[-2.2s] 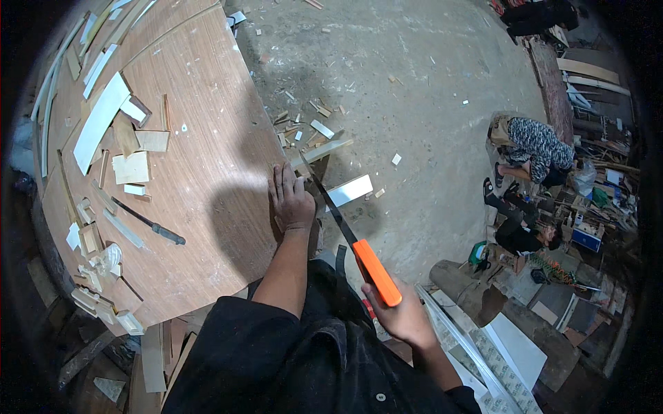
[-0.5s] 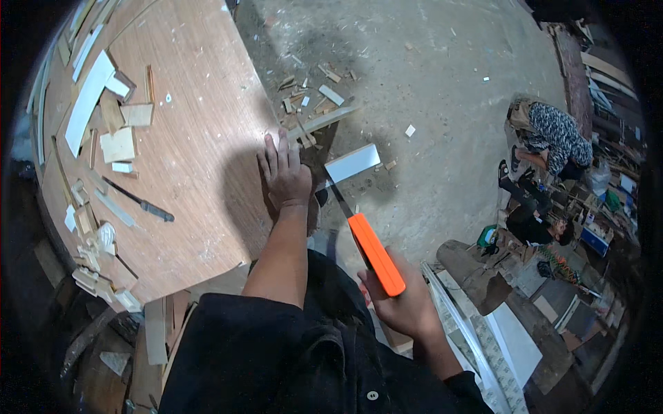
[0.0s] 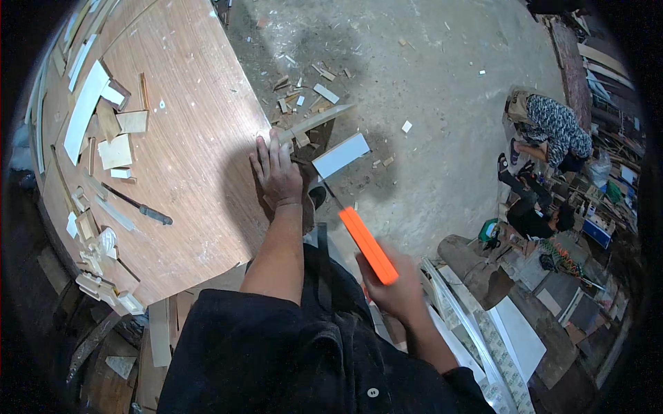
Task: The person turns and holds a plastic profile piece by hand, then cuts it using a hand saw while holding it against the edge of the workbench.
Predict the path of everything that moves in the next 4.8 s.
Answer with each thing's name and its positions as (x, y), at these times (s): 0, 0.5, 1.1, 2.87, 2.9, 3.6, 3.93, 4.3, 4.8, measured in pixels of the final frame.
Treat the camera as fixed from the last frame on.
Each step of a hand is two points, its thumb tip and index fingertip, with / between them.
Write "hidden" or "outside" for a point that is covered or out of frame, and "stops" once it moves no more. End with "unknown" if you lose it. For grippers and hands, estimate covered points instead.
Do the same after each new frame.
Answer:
hand saw with orange handle: (348, 215) (341, 217) (344, 218) (361, 252) (358, 242) (348, 219) (343, 225) stops
left hand: (287, 153)/(287, 146) (280, 157)/(280, 147) (284, 161)/(282, 146) (276, 161)/(276, 146) (277, 160)/(277, 145) (280, 163)/(278, 151) (278, 159)/(278, 147) (277, 160)/(276, 146) (289, 152)/(284, 142)
right hand: (356, 259)/(367, 258) (354, 264)/(361, 256) (353, 269)/(361, 257) (368, 300)/(372, 283) (373, 306)/(378, 288) (357, 260)/(365, 258) (350, 265)/(357, 259) (353, 260)/(359, 256) (342, 263)/(348, 255)

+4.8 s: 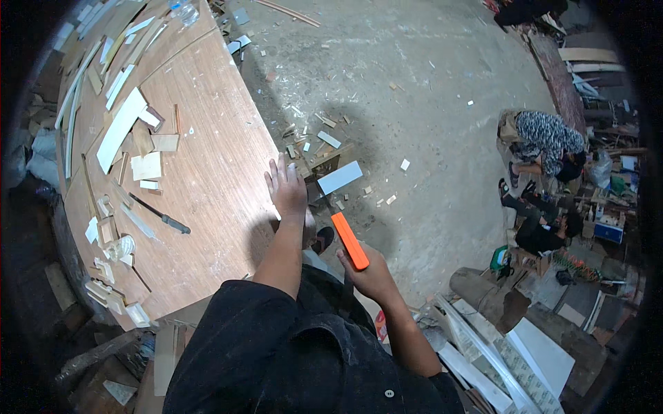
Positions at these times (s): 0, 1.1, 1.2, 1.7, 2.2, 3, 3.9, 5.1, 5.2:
hand saw with orange handle: (339, 219) (334, 214) (332, 214) (333, 212) (331, 213) (332, 213) (330, 211) (343, 252) (357, 264)
left hand: (296, 173)/(292, 165) (288, 172)/(282, 168) stops
right hand: (339, 254)/(345, 250) (335, 249)/(344, 248) (334, 248)/(343, 248) (336, 247)/(344, 247) (333, 249)/(340, 248) (335, 247)/(341, 249) (334, 245)/(341, 250) (346, 289)/(357, 290) (357, 302)/(367, 302)

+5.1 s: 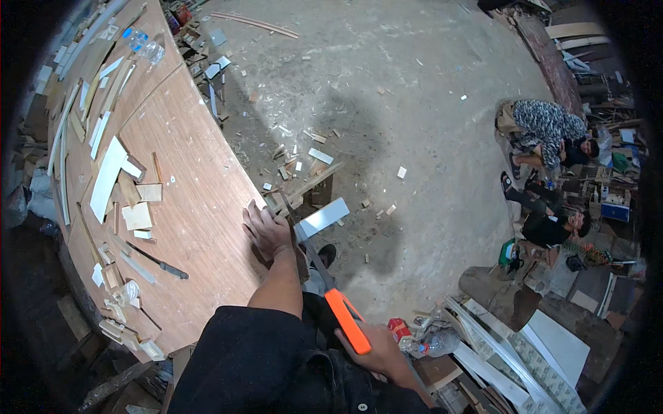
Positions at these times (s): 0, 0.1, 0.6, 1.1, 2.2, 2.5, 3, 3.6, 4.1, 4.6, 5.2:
hand saw with orange handle: (334, 296) (348, 308) (334, 296) (332, 289) (312, 294) (302, 289) (318, 291) (309, 279) (309, 286) (310, 278) (310, 269)
right hand: (338, 334)/(350, 332) (349, 347)/(360, 344) (338, 336)/(348, 334) (337, 327)/(348, 331) (311, 333)/(322, 332) (301, 329)/(314, 328) (314, 329)/(324, 323) (308, 320)/(315, 313) (309, 332)/(317, 329) (311, 317)/(319, 320) (314, 302)/(320, 301)

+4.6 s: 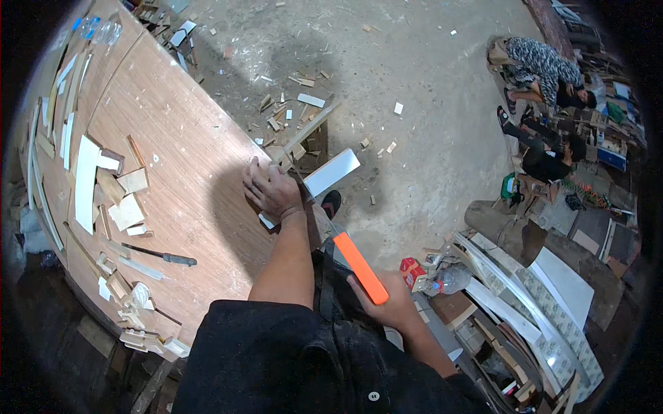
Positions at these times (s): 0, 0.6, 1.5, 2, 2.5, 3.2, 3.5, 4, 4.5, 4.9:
hand saw with orange handle: (342, 239) (339, 228) (346, 226) (332, 222) (330, 222) (333, 217) (326, 216) (322, 217) (319, 216) (325, 213)
white plastic profile piece: (323, 178) (315, 166) (323, 162) (313, 163) (309, 165) (321, 167) (318, 169) (313, 173) (311, 169) (316, 167)
left hand: (272, 167)/(273, 169) (269, 161)/(267, 161) (277, 158)/(274, 156) (266, 158)/(266, 157) (262, 162)/(260, 161) (278, 166)/(274, 163) (276, 169)/(272, 165) (269, 171)/(267, 171) (272, 172)/(267, 167) (274, 168)/(272, 166)
right hand: (351, 283)/(359, 285) (349, 265)/(354, 261) (358, 265)/(361, 261) (347, 257)/(349, 250) (343, 260)/(346, 251) (342, 259)/(347, 252) (340, 255)/(345, 248) (332, 254)/(338, 246) (329, 253)/(333, 245) (335, 250)/(340, 241)

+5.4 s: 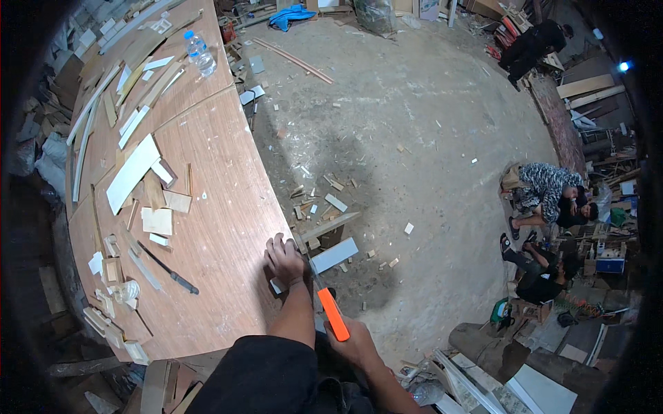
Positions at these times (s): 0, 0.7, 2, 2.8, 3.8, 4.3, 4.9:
hand saw with orange handle: (324, 294) (327, 300) (338, 309) (338, 313) (336, 309) (332, 301) (339, 318)
right hand: (325, 324)/(331, 322) (328, 331)/(335, 327) (336, 343)/(342, 337) (341, 345)/(345, 343) (338, 340)/(342, 335) (332, 335)/(339, 328) (344, 348)/(347, 340)

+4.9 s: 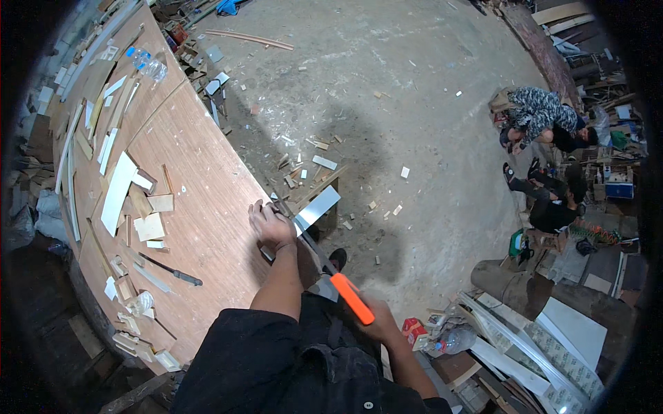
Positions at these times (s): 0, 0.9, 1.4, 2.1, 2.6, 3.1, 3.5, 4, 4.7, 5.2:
hand saw with orange handle: (339, 279) (355, 283) (404, 297) (426, 331) (404, 342) (388, 328) (365, 345) (360, 343) (373, 327) (346, 319)
left hand: (272, 211)/(272, 207) (274, 209)/(270, 204) (276, 204)/(273, 201) (279, 205)/(277, 206) (283, 206)/(279, 208) (283, 208)/(280, 209) (282, 206)/(280, 206) (283, 206)/(282, 206) (285, 207)/(281, 206) (292, 210)/(291, 204)
right hand: (349, 310)/(352, 301) (365, 308)/(370, 309) (410, 325)/(420, 332) (443, 358)/(441, 353) (421, 397)/(432, 377) (403, 387)/(427, 376) (375, 403)/(393, 394) (382, 397)/(395, 379) (386, 396)/(391, 372) (366, 393)/(385, 367)

